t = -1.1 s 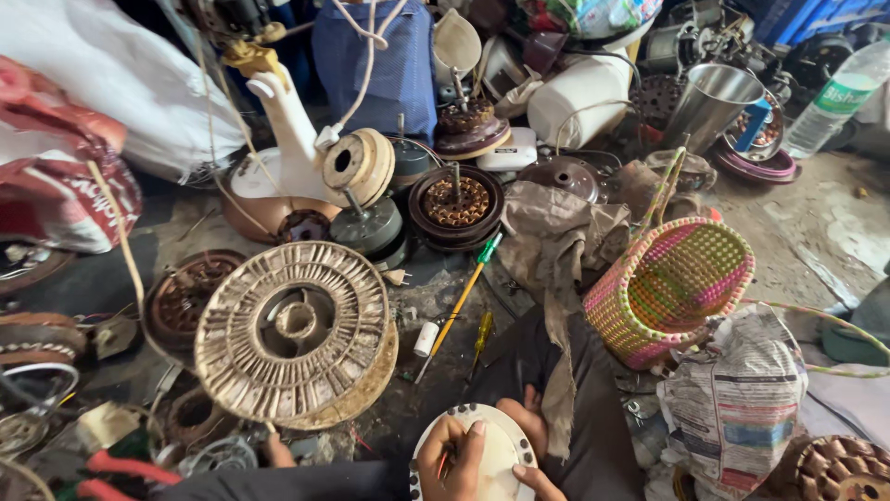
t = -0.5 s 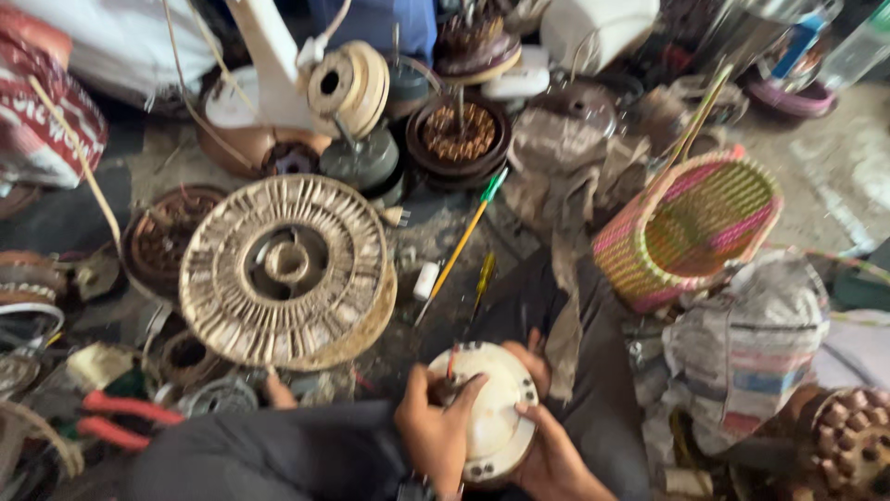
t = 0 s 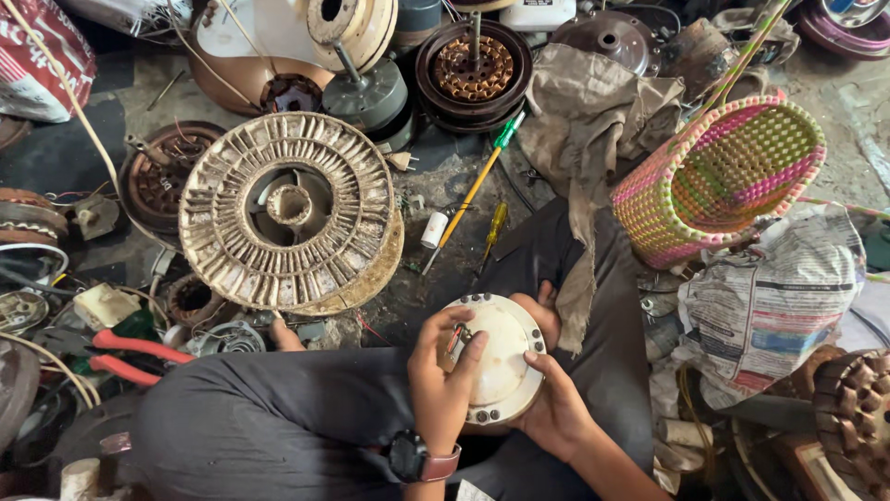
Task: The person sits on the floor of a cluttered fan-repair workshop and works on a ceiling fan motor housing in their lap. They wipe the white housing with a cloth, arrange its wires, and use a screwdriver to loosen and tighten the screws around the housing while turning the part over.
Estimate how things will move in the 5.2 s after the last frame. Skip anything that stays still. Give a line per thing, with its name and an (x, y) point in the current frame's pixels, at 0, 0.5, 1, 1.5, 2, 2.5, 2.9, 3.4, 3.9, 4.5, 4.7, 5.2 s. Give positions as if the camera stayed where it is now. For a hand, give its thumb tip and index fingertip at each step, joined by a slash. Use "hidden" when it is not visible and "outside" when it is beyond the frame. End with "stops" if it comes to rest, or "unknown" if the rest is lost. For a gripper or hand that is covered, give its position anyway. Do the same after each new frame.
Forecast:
white fan motor housing: (487, 359) (490, 358) (487, 358) (481, 355) outside outside (425, 473) outside (513, 397) (501, 379) stops
long yellow screwdriver with green handle: (474, 189) (474, 189) (474, 189) (474, 189) (474, 189) (474, 189) (474, 189) (474, 189) (474, 189) (565, 180) (640, 194) (666, 234)
small white plastic peg: hidden hidden hidden hidden (550, 336) (522, 288) (505, 258) (514, 163) stops
left hand: (484, 338)/(464, 312) (505, 333)/(451, 320) (469, 336)/(471, 312) (482, 308)/(479, 320) outside outside (409, 448)/(427, 468) (538, 499)/outside (550, 385)/(527, 416) (492, 371)/(489, 345) (489, 313)/(499, 301) (531, 311)/(537, 305)
right hand: (533, 355)/(496, 348) (534, 354)/(496, 349) (533, 354)/(495, 348) (529, 347)/(489, 343) (579, 319)/(558, 306) (542, 313)/(542, 307) (511, 275)/(516, 272) (639, 305)/(636, 288) (497, 164)/(505, 153) (605, 110)/(582, 116) (698, 94)/(667, 101) (862, 56)/(762, 114)

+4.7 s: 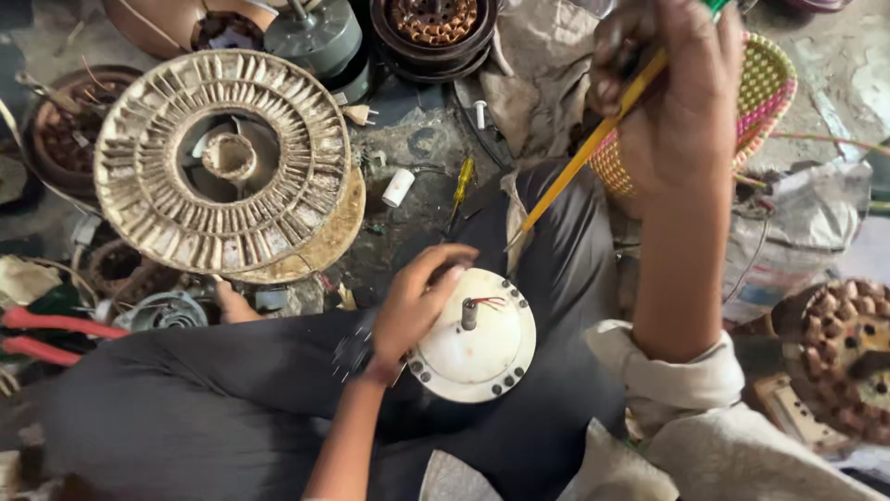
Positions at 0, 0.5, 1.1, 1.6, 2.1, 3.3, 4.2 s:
long yellow screwdriver with green handle: (619, 111) (649, 149) (633, 133) (608, 144) (532, 168) (620, 143) (493, 133)
left hand: (458, 271)/(468, 258) (501, 268)/(507, 263) (508, 287)/(517, 277) (510, 288)/(519, 278) (510, 290)/(514, 279) (572, 230)/(571, 206) (524, 168)/(505, 190)
right hand: (677, 7)/(642, 21) outside/(745, 24) outside/(741, 3) outside outside/(574, 50) outside (530, 297)/(533, 273)

